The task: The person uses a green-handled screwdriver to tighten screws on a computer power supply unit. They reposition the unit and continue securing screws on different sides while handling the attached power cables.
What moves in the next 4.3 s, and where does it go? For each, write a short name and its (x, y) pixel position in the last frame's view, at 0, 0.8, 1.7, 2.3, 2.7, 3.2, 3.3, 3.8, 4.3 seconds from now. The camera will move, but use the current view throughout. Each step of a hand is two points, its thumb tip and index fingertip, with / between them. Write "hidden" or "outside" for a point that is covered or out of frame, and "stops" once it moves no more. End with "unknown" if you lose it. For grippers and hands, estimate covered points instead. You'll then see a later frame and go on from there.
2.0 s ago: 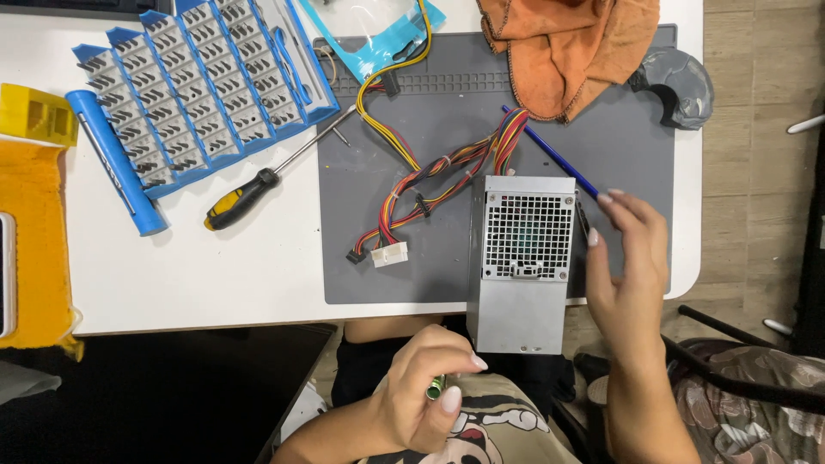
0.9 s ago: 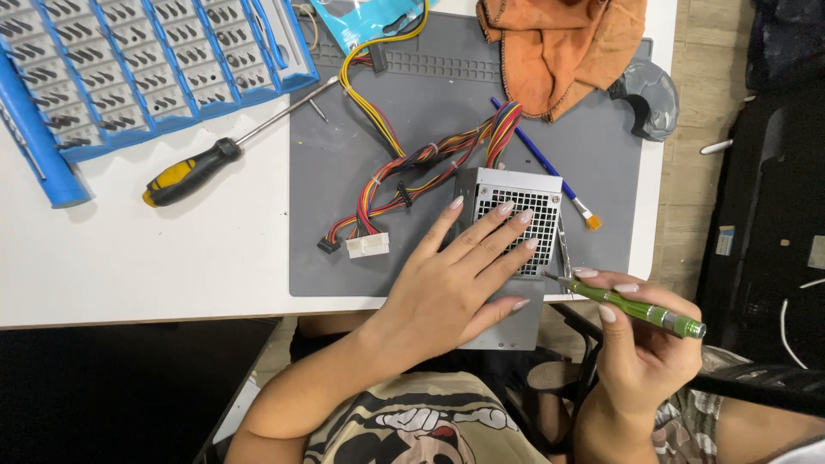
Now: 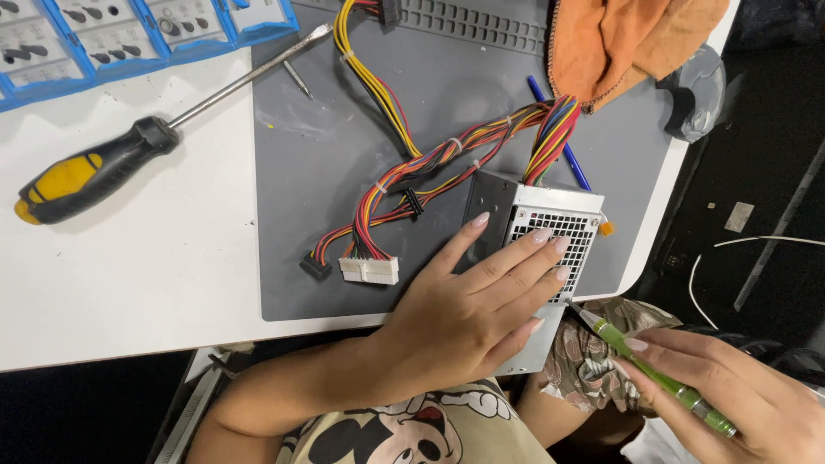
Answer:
green-handled screwdriver: (648, 366) (605, 339) (595, 327) (609, 327) (602, 318) (684, 301) (646, 285) (597, 257) (629, 270)
metal tweezers: (603, 297) (603, 297) (603, 297) (603, 297) (603, 297) (603, 297) (603, 297) (603, 297) (683, 299)
multicolored power cable bundle: (432, 164) (432, 164) (432, 164) (432, 164) (432, 164) (432, 164) (432, 164) (423, 174) (459, 225)
left hand: (534, 319)/(564, 274) (529, 309)/(560, 276) (521, 313)/(556, 279) (520, 313)/(552, 274) (521, 313)/(555, 277) (496, 339)/(510, 303) (451, 319)/(464, 296) (413, 236)/(412, 230) (357, 279)/(355, 263)
right hand: (620, 379)/(635, 348) (621, 354)/(626, 318) (622, 327)/(640, 344) (615, 356)/(635, 327) (618, 330)/(631, 362) (646, 306)/(663, 334) (611, 288)/(634, 310) (577, 261)/(585, 255) (613, 280)/(609, 303)

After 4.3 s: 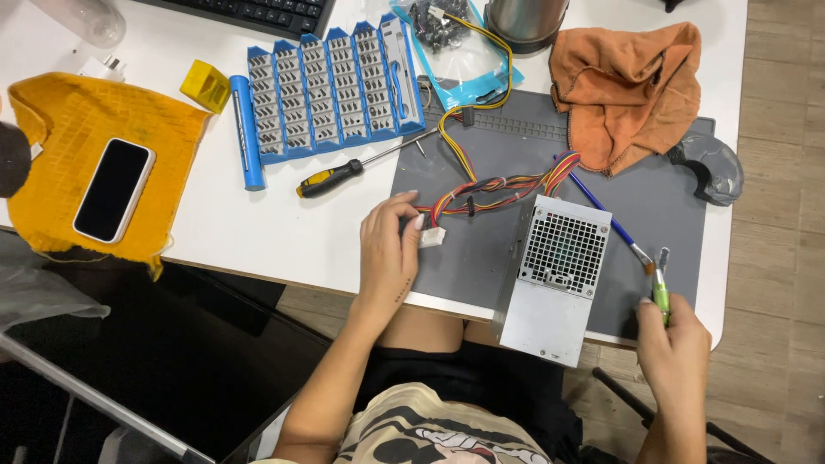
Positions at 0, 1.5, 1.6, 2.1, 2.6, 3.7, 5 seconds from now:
green-handled screwdriver: (661, 296) (672, 288) (707, 324) (711, 300) (706, 248) (663, 300) (671, 321)
metal tweezers: (661, 268) (645, 274) (677, 306) (692, 286) (688, 238) (628, 264) (613, 278)
multicolored power cable bundle: (477, 191) (406, 249) stops
left hand: (421, 224)/(422, 221) (457, 292)/(461, 292) (457, 272)/(462, 273) (465, 309)/(468, 309) (461, 316)/(461, 316) (460, 194)/(457, 193) (518, 321)/(526, 311)
right hand: (647, 307)/(650, 332) (653, 284)/(630, 285) (687, 316)/(664, 325) (705, 293)/(677, 305) (702, 245)/(681, 263) (630, 298)/(637, 287) (649, 309)/(632, 311)

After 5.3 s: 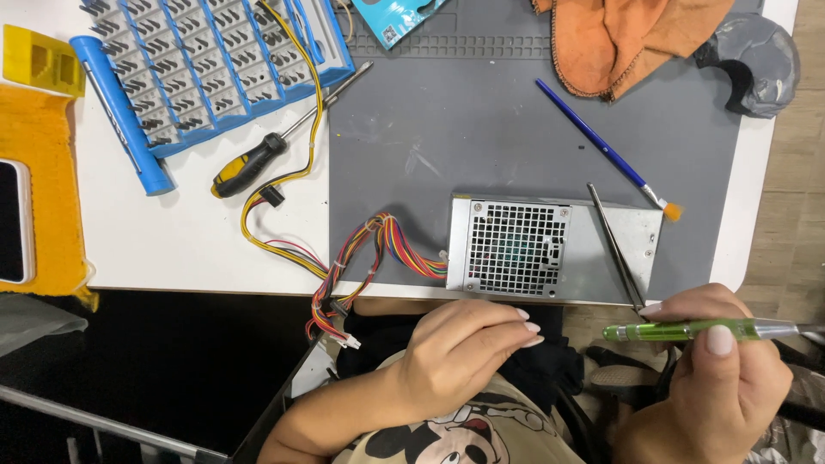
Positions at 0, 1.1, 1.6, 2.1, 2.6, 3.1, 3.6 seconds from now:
green-handled screwdriver: (706, 331) (713, 310) (710, 318) (708, 322) (702, 309) (659, 305) (635, 260)
left hand: (527, 336)/(531, 328) (556, 294)/(560, 295) (556, 296)/(554, 291) (559, 292)/(564, 286) (509, 270)/(502, 267) (486, 280)/(483, 281) (416, 183)/(416, 178)
right hand: (717, 327)/(659, 315) (685, 301)/(675, 300) (682, 307)/(677, 308) (680, 312)/(678, 309) (692, 322)/(702, 292) (657, 318)/(683, 296) (632, 268)/(633, 235)

